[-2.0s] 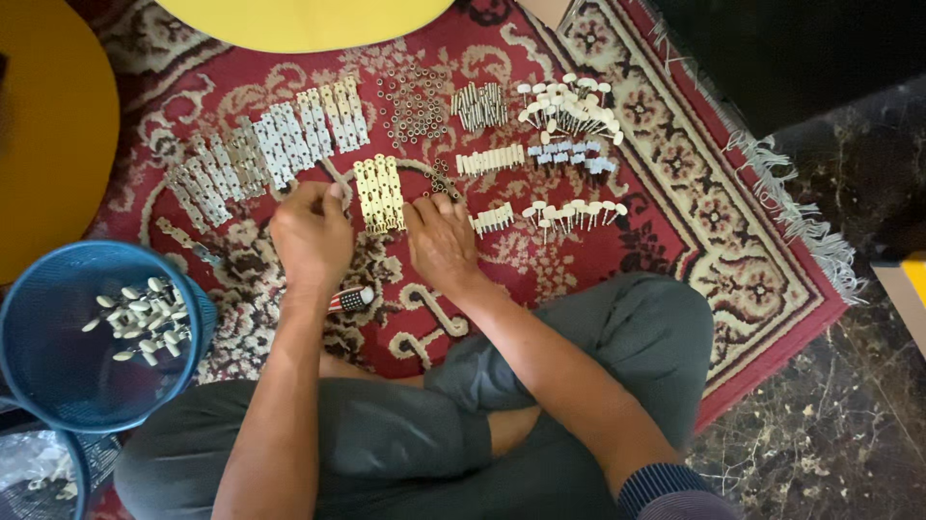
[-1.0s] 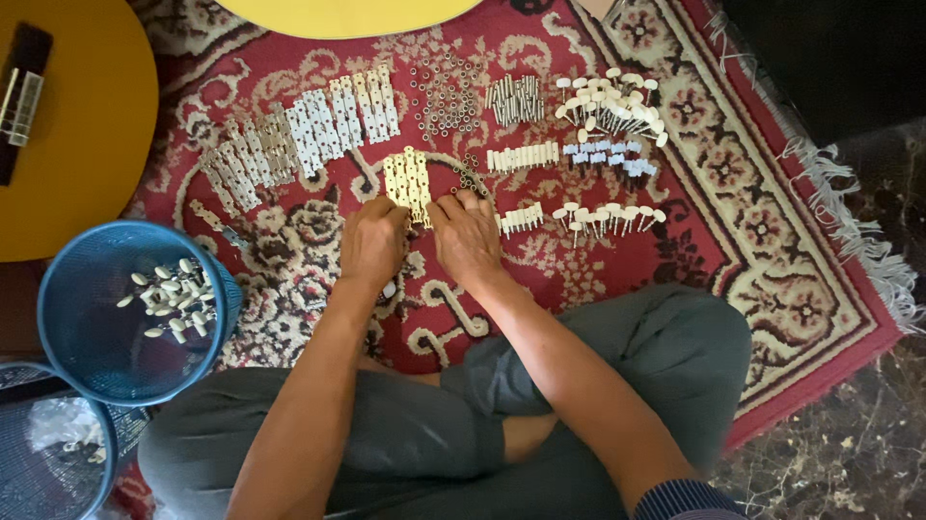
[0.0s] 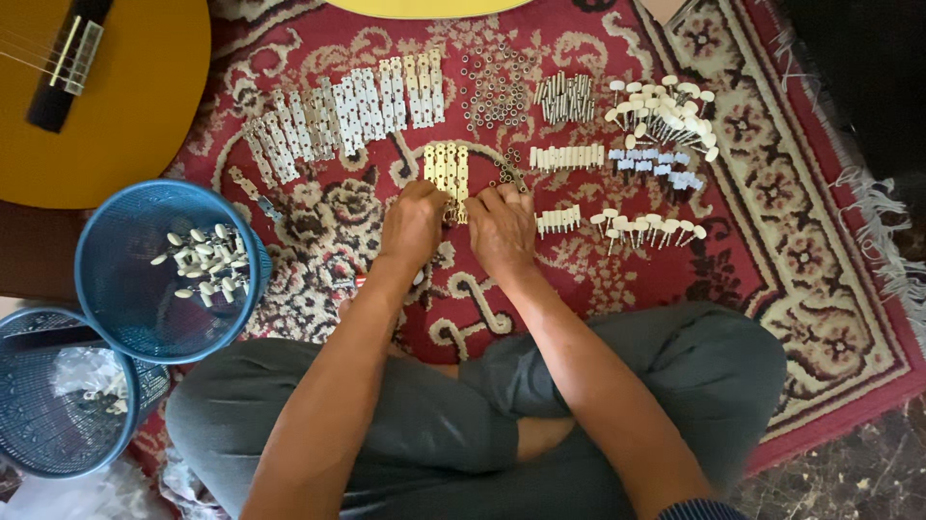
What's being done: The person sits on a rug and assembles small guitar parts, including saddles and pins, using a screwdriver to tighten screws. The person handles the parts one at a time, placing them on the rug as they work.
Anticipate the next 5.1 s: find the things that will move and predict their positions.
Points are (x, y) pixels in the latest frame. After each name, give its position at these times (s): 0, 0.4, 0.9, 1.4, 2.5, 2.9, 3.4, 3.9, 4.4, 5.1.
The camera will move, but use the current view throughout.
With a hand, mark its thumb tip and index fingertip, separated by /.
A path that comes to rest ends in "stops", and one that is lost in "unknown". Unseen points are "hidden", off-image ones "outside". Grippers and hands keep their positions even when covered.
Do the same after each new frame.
gold tuner mounting plate: (462, 182) (462, 183) (463, 172) (444, 171) (445, 170) (439, 168) (437, 168) (435, 169) (435, 174) (431, 163)
left hand: (441, 208)/(445, 212) (440, 211)/(446, 209) (442, 172)/(444, 165) (436, 156)/(442, 152) (438, 156)/(441, 142) (432, 152)/(438, 141) (432, 149)/(441, 142) (438, 151)/(446, 141) (438, 158)/(444, 141) (426, 147)/(438, 129)
right hand: (470, 211)/(469, 214) (469, 209)/(467, 211) (468, 202)/(463, 203) (455, 209)/(446, 208) (445, 214)/(455, 197) (442, 216)/(442, 226) (444, 214)/(439, 231) (442, 213)/(438, 230) (441, 219)/(438, 233) (489, 228)/(481, 229)

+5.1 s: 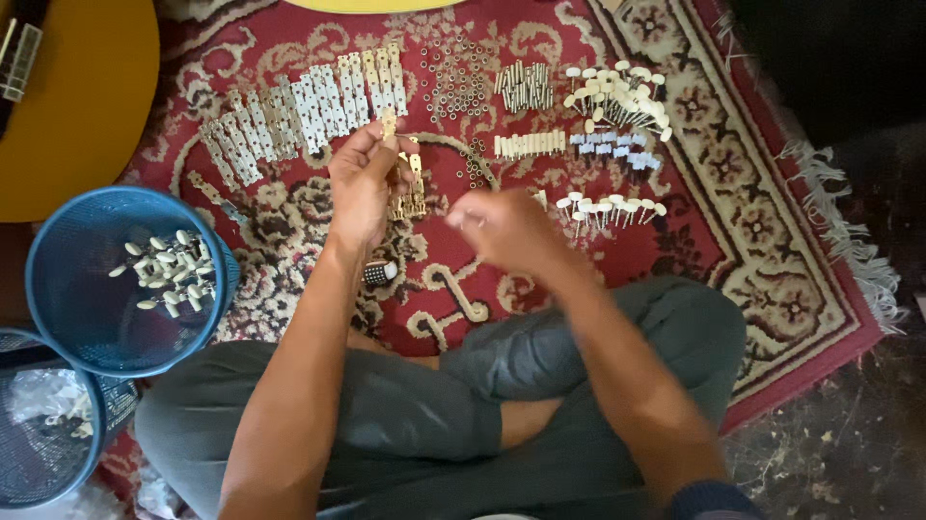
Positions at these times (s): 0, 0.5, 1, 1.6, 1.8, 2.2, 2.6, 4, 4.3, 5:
gold tuner mounting plate: (395, 153) (433, 174) (439, 179) (441, 180) (441, 179) (444, 179) (440, 182) (460, 181) (459, 179) (473, 181)
tuning key with pale blue button: hidden hidden hidden hidden hidden (606, 138) (601, 142) (481, 174) (482, 171) (489, 185)
left hand: (391, 142)/(402, 124) (435, 159)/(437, 137) (442, 166)/(446, 144) (444, 166)/(448, 143) (441, 166)/(446, 143) (443, 168)/(446, 141) (443, 165)/(443, 144) (467, 168)/(471, 149) (468, 169)/(472, 150) (473, 189)/(488, 170)
right hand: (459, 219)/(451, 220) (637, 157)/(632, 146) (606, 156)/(602, 138) (592, 163)/(596, 144) (590, 165)/(594, 150) (598, 149)/(594, 138) (598, 153)/(595, 139) (488, 171)/(485, 159) (487, 172)/(485, 163) (494, 191)/(491, 191)

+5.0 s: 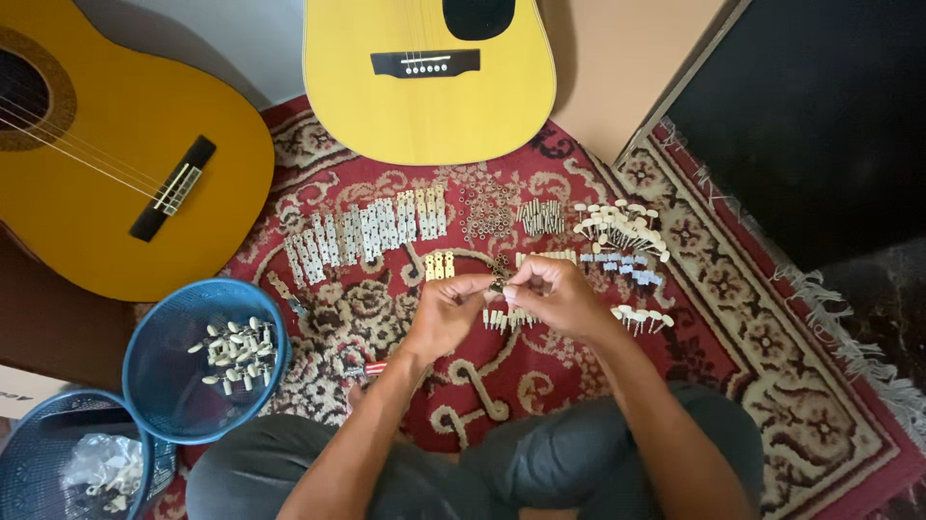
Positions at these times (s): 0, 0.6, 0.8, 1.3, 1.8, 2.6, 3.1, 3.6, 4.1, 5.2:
gold tuner mounting plate: (493, 285) (486, 279) (490, 275) (485, 277) (490, 280) (459, 279) (456, 281) (456, 282) (458, 275) (469, 279)
tuning key with pale blue button: (506, 289) (505, 279) (506, 278) (504, 276) (509, 281) (478, 279) (472, 279) (475, 270) (477, 270) (489, 275)
left hand: (494, 290)/(505, 276) (490, 278)/(497, 261) (493, 283)/(497, 262) (488, 285)/(490, 264) (493, 286)/(493, 266) (459, 265)/(468, 265) (458, 267)/(469, 270) (459, 272)/(468, 264) (458, 264)/(470, 260) (471, 271)/(474, 258)
right hand: (511, 294)/(509, 294) (510, 280)/(504, 272) (508, 275)/(501, 280) (519, 274)/(515, 274) (511, 270)/(516, 290) (602, 242)/(602, 234) (586, 245)/(585, 240) (585, 252)/(581, 244) (568, 319)/(559, 302) (557, 307)/(563, 302)

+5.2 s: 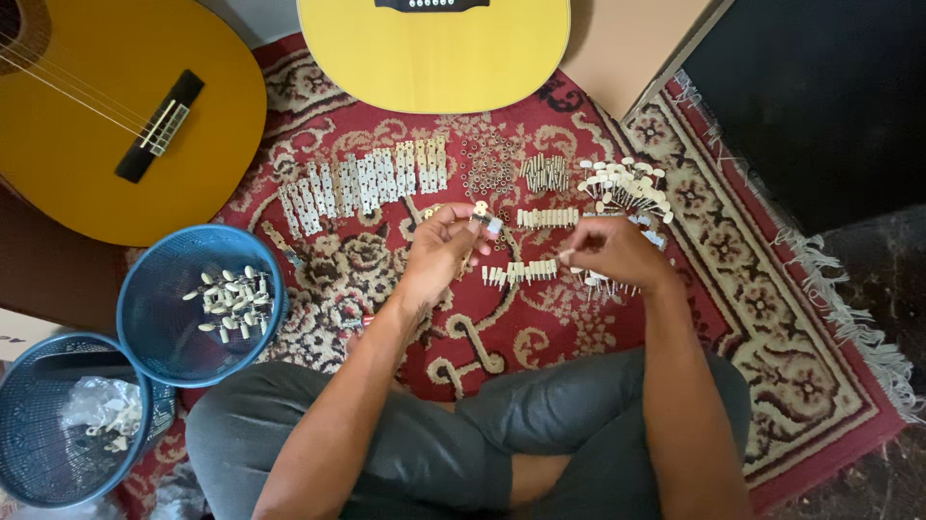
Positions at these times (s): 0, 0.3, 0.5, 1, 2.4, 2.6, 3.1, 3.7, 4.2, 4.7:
gold tuner mounting plate: (473, 231) (494, 244) (500, 250) (502, 253) (491, 251) (473, 230) (472, 229) (476, 230) (478, 230) (485, 236)
tuning key with pale blue button: (493, 227) (512, 247) (519, 252) (522, 255) (512, 246) (491, 229) (487, 231) (492, 234) (492, 235) (499, 241)
white tuner roller post: (566, 256) (533, 223) (523, 233) (522, 238) (509, 232) hidden hidden hidden hidden hidden
left hand: (475, 223)/(479, 210) (500, 239)/(501, 221) (503, 244)/(505, 223) (505, 249)/(509, 228) (495, 247)/(501, 222) (472, 233)/(477, 209) (469, 236)/(472, 213) (472, 240)/(480, 216) (473, 236)/(478, 212) (482, 243)/(487, 220)
right hand: (561, 262)/(567, 258) (539, 232)/(539, 223) (521, 240)/(517, 231) (515, 241)/(510, 230) (519, 231)/(514, 218) (538, 225)/(532, 216) (522, 245)/(521, 251) (518, 244)/(519, 249) (515, 248)/(518, 250) (501, 230)/(498, 223)

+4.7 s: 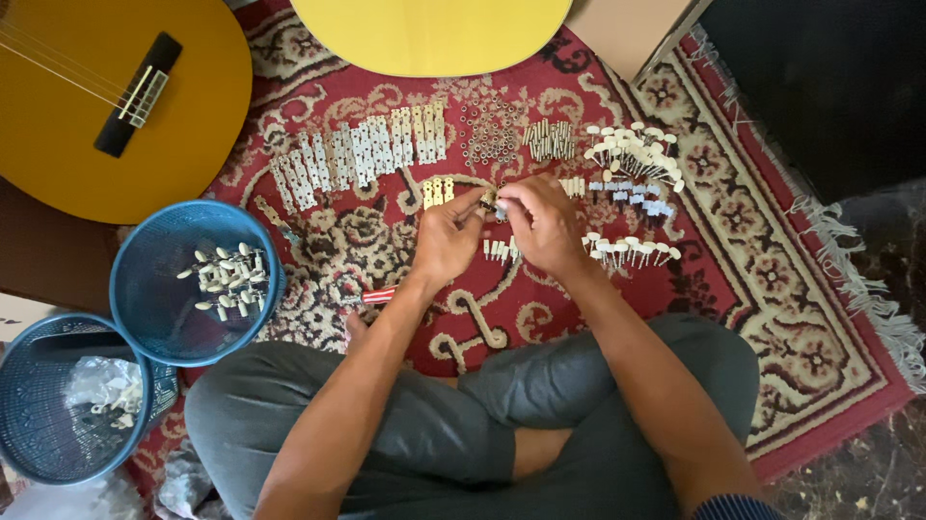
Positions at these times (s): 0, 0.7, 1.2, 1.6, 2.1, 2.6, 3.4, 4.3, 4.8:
gold tuner mounting plate: (485, 208) (486, 215) (490, 214) (490, 214) (489, 217) (480, 244) (449, 216) stops
tuning key with pale blue button: (499, 212) hidden hidden hidden hidden hidden (473, 188) stops
small metal tuner gear: (495, 201) (489, 208) (493, 208) (493, 206) (490, 208) (492, 210) (458, 181) stops
stars-and-stripes screwdriver: (378, 296) (378, 296) (378, 296) (378, 296) (378, 296) (378, 296) (411, 294) (446, 213) (432, 189)
left hand: (481, 215)/(486, 190) (485, 218)/(495, 195) (487, 225)/(498, 201) (483, 226)/(496, 199) (484, 224)/(497, 199) (495, 220)/(498, 200) (453, 196)/(458, 174) (458, 197)/(465, 175) (462, 196)/(463, 177)
right hand: (502, 200)/(499, 193) (499, 208)/(492, 206) (506, 213)/(496, 206) (495, 211)/(494, 209) (499, 206)/(494, 205) (503, 208)/(496, 202) (436, 309)/(432, 299) (531, 188)/(514, 180) (497, 158)/(484, 151)

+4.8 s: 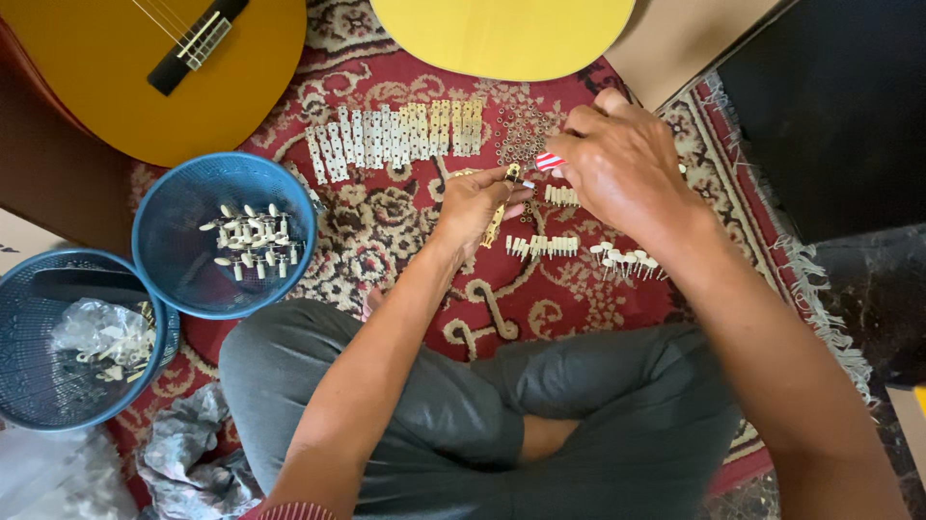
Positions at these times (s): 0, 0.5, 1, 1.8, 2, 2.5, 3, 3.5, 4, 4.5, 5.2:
gold tuner mounting plate: (501, 205) (501, 206) (501, 206) (515, 185) (515, 184) (514, 180) (518, 181) (518, 180) (521, 179) (520, 177) (526, 183)
stars-and-stripes screwdriver: (551, 160) (547, 160) (543, 160) (547, 169) (544, 171) (552, 182) (572, 188) (564, 186) (577, 199) (574, 201) (581, 218)
right hand: (567, 153)/(555, 145) (561, 155)/(555, 147) (557, 155)/(553, 148) (572, 181)/(546, 126) (550, 175)/(558, 166) (565, 189)/(564, 186) (574, 196)/(571, 187) (577, 197)/(565, 191) (574, 199)/(571, 189) (573, 217)/(564, 209) (582, 205)/(563, 218)

